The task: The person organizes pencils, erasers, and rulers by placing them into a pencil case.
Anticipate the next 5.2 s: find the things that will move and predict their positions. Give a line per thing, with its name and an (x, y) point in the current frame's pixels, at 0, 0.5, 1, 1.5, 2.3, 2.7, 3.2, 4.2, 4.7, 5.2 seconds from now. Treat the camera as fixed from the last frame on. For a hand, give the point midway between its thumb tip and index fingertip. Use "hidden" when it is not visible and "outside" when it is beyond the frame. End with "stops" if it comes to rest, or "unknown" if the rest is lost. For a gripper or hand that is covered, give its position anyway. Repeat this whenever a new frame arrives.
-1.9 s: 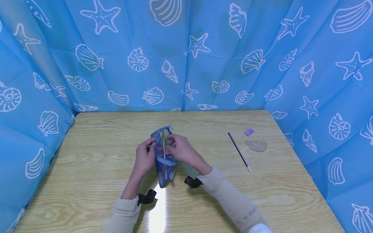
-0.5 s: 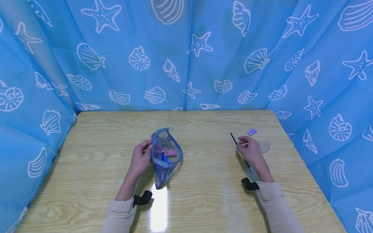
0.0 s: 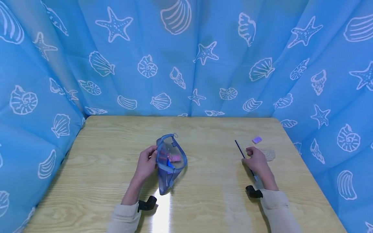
dark blue pencil: (245, 159) (246, 159) (244, 160) (244, 159) (241, 159) (235, 157) (229, 156) (215, 158) (204, 151) (195, 144)
right hand: (245, 153) (245, 154) (244, 155) (243, 156) (240, 153) (235, 149) (229, 149) (215, 150) (206, 145) (197, 139)

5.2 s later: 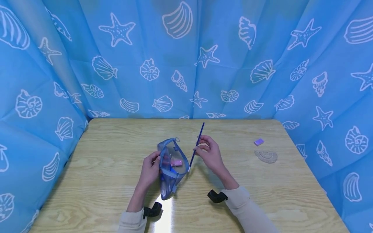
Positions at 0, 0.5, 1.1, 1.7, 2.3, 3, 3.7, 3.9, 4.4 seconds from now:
dark blue pencil: (196, 147) (188, 146) (179, 153) (177, 158) (176, 158) (174, 161) stops
right hand: (199, 142) (190, 142) (183, 149) (182, 151) (180, 149) (176, 155) (177, 155) (176, 154) (176, 152)

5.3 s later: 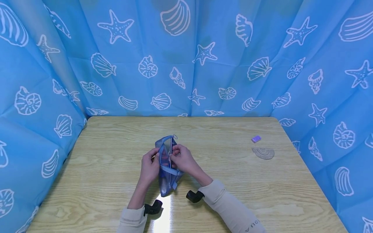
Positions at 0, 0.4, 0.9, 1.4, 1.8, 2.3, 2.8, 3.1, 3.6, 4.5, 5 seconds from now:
right hand: (174, 152) (173, 151) (181, 151) (219, 146) (243, 149) (259, 148) (260, 150) (260, 151) (261, 152) (263, 155) (263, 154)

